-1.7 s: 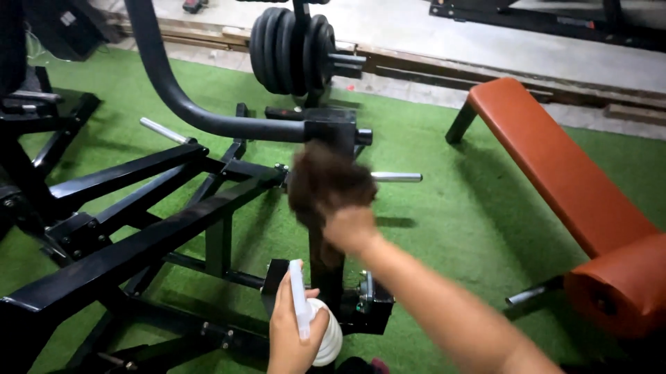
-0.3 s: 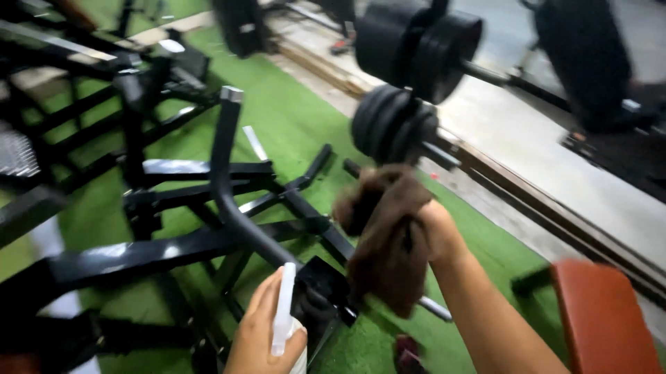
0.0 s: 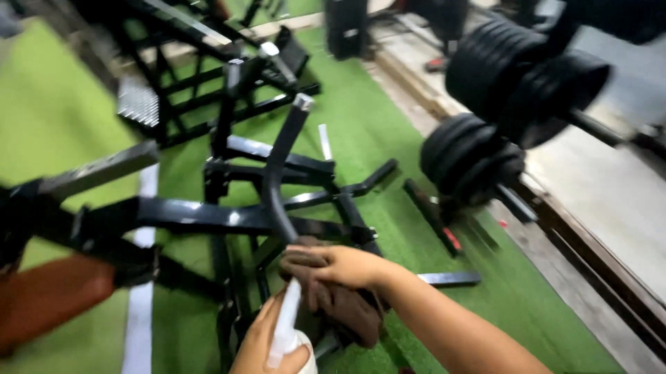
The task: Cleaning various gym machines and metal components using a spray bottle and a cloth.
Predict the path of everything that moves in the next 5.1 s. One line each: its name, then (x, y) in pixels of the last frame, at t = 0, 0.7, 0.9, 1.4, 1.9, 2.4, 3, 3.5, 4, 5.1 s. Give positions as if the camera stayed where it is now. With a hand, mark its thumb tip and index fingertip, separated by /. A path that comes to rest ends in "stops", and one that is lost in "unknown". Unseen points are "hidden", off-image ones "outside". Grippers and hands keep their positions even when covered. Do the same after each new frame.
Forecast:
white spray bottle: (292, 343) (284, 275) (273, 258) (277, 252) (278, 244) (276, 244) (238, 252) (242, 209) (235, 181) (223, 186)
brown cloth: (335, 293) (320, 185) (290, 101) (282, 147) (337, 152) (294, 93) (276, 194) (280, 107) (283, 139) (306, 216)
left hand: (304, 349)/(292, 287) (295, 268)/(255, 220) (281, 250)/(247, 204) (286, 246)/(258, 197) (286, 238)/(260, 194) (288, 245)/(262, 208) (245, 241)/(211, 204) (251, 202)/(214, 168) (240, 174)/(211, 137) (228, 175)/(196, 139)
right hand: (315, 271)/(300, 252) (312, 160)/(312, 119) (288, 112)/(280, 72) (284, 184)/(268, 173) (354, 131)/(346, 121) (276, 139)/(264, 130) (288, 194)/(273, 194) (271, 143)/(259, 123) (283, 127)/(288, 98) (311, 223)/(294, 212)

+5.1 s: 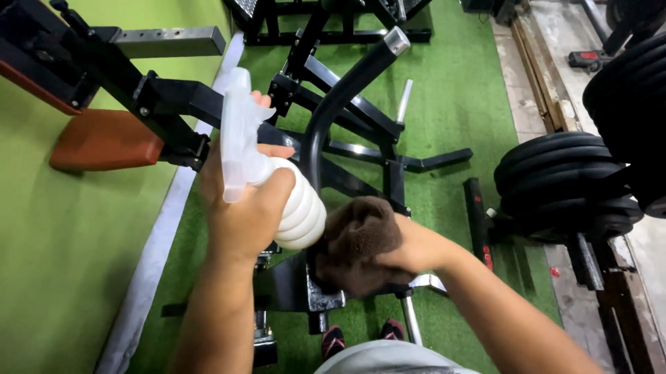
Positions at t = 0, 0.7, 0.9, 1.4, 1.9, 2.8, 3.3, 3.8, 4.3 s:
white spray bottle: (271, 182) (288, 188) (295, 189) (266, 205) (525, 258) (535, 267) (519, 242) (518, 199) (441, 124)
brown cloth: (359, 244) (336, 274) (343, 275) (420, 263) (534, 297) (560, 272) (568, 210) (536, 143) (430, 83)
left hand: (284, 167)/(257, 99) (305, 175)/(275, 114) (307, 177)/(278, 116) (271, 191)/(245, 141) (530, 247)/(518, 176) (541, 260)/(537, 215) (529, 240)/(517, 196) (529, 207)/(544, 174) (443, 129)/(452, 100)
right hand: (363, 259)/(345, 231) (328, 289)/(320, 250) (340, 287)/(331, 254) (414, 261)/(416, 229) (544, 284)/(545, 246) (574, 263)/(565, 250) (576, 202)/(571, 177) (557, 159)/(523, 116) (460, 77)/(441, 58)

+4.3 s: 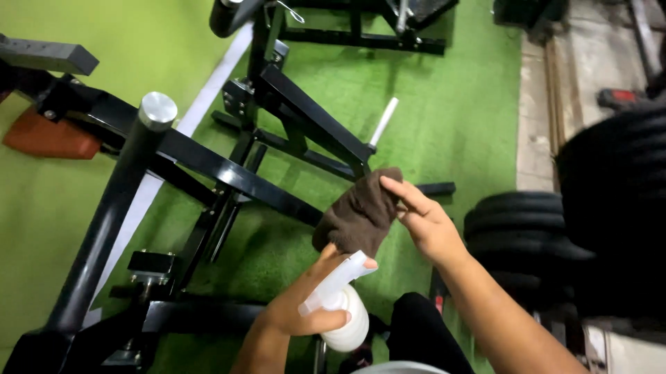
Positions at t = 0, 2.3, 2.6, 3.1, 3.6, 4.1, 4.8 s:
white spray bottle: (340, 306) (341, 360) (340, 342) (324, 340) (293, 369) outside outside
brown cloth: (359, 216) (252, 245) (256, 258) (250, 275) (189, 362) (145, 368) (175, 370)
left hand: (342, 316)/(370, 265) (316, 354)/(301, 368) (319, 345)/(298, 369) (313, 343)/(293, 371) (288, 363)/outside outside outside
right hand: (400, 216)/(383, 181) (240, 222)/(237, 241) (239, 244)/(244, 262) (248, 281)/(239, 285) (216, 363)/(202, 364) (175, 363)/(157, 361) (202, 363)/(184, 363)

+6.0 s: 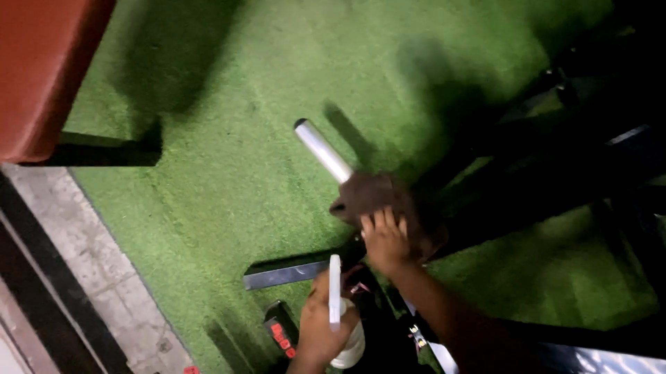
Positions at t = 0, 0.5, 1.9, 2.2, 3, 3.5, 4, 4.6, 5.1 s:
white spray bottle: (343, 322) (309, 304) (288, 305) (297, 311) (333, 308) (354, 311) (355, 335) outside outside
brown cloth: (383, 208) (326, 128) (302, 127) (362, 192) (486, 142) (369, 177) (621, 10) (463, 203) hidden
left hand: (350, 307)/(343, 267) (316, 298)/(295, 255) (299, 304)/(280, 258) (305, 309)/(291, 263) (344, 305)/(328, 257) (362, 308)/(351, 260) (364, 330)/(350, 276) outside/(398, 325) outside
right hand: (363, 232)/(364, 212) (311, 118)/(332, 100) (292, 100)/(309, 106) (346, 165)/(358, 170) (513, 172)/(520, 157) (380, 219)/(364, 190) (553, 93)/(595, 27) (493, 211)/(502, 186) unknown

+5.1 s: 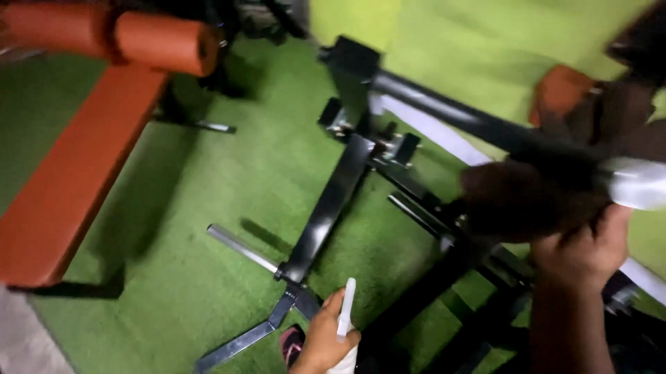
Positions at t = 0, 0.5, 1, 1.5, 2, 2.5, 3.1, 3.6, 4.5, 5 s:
white spray bottle: (346, 335) (394, 348) (437, 346) (493, 297) (521, 198) (605, 191) (620, 239) (655, 250) outside outside
brown cloth: (541, 182) (561, 160) (622, 216) outside outside outside outside outside hidden hidden
left hand: (355, 330)/(348, 285) (404, 351)/(405, 298) (449, 348)/(470, 295) (513, 299)/(542, 253) (543, 200)/(554, 177) (627, 194)/(657, 154) (644, 242)/outside outside outside outside
right hand: (614, 198)/(578, 164) outside/(646, 131) outside outside outside outside outside outside unknown

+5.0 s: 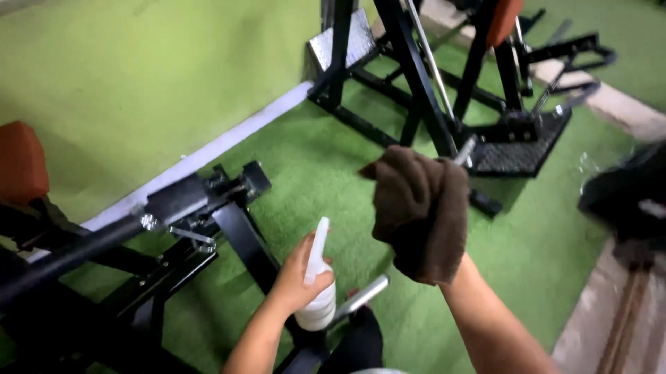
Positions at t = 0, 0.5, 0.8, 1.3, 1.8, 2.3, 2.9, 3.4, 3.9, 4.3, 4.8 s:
white spray bottle: (316, 283) (299, 209) (277, 186) (272, 137) (252, 80) (207, 51) (132, 17) outside outside outside outside
brown cloth: (419, 213) (364, 134) (323, 119) (285, 49) outside outside outside outside outside outside outside
left hand: (329, 272)/(324, 230) (310, 202)/(300, 168) (284, 178)/(273, 148) (274, 129)/(248, 114) (253, 74)/(225, 68) (203, 42)/(177, 41) (124, 10)/(93, 5) outside outside outside outside
right hand: (371, 187)/(365, 183) (369, 95)/(342, 105) (310, 110)/(300, 110) (268, 62)/(256, 55) outside outside outside outside outside outside outside

